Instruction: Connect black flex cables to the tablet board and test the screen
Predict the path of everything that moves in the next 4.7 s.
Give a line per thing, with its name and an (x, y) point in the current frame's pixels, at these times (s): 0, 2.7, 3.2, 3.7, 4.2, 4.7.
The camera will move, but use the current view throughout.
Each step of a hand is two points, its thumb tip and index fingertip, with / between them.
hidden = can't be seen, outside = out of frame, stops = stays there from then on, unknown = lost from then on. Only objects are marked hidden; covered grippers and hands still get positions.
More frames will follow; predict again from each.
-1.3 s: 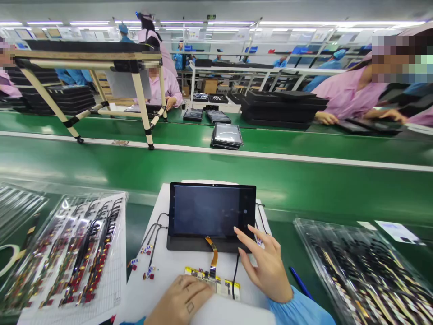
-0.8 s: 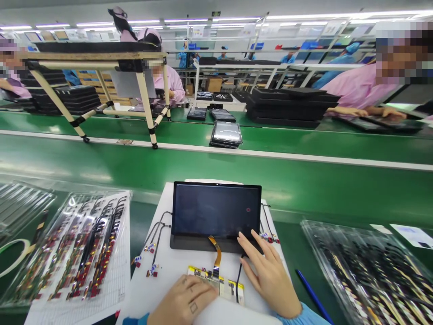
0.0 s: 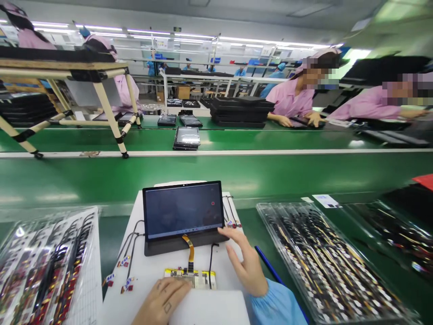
black flex cable: (210, 264) (308, 300) (305, 266) hidden hidden hidden
black flex cable: hidden hidden hidden (295, 268) (215, 272) (211, 268)
right hand: (232, 246)/(224, 228) (293, 290)/(283, 278) (292, 262)/(294, 255) (300, 285)/(301, 273) (218, 300)/(212, 299) (218, 301)/(212, 296)

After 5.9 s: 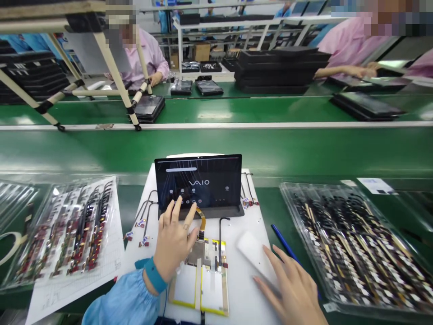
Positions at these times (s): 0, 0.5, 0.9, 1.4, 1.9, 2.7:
white foam block: (260, 259) (235, 275) (217, 277) (240, 274) stops
left hand: (191, 222)/(194, 205) (213, 274)/(220, 244) (215, 294)/(216, 254) (202, 264)/(215, 250) (204, 263)/(216, 248) (201, 276)/(214, 253)
right hand: (260, 275)/(264, 244) (247, 282)/(240, 256) unknown

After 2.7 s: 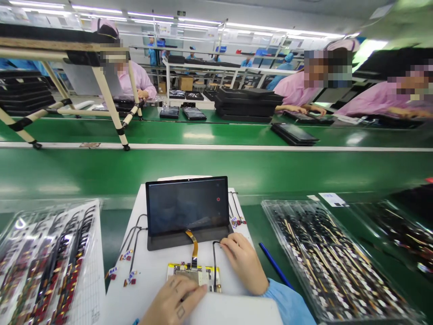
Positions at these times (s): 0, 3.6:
black flex cable: (215, 263) (225, 264)
left hand: (196, 315)/(208, 283) (155, 216)/(148, 205)
right hand: (226, 241)/(221, 246) (252, 280)/(249, 270)

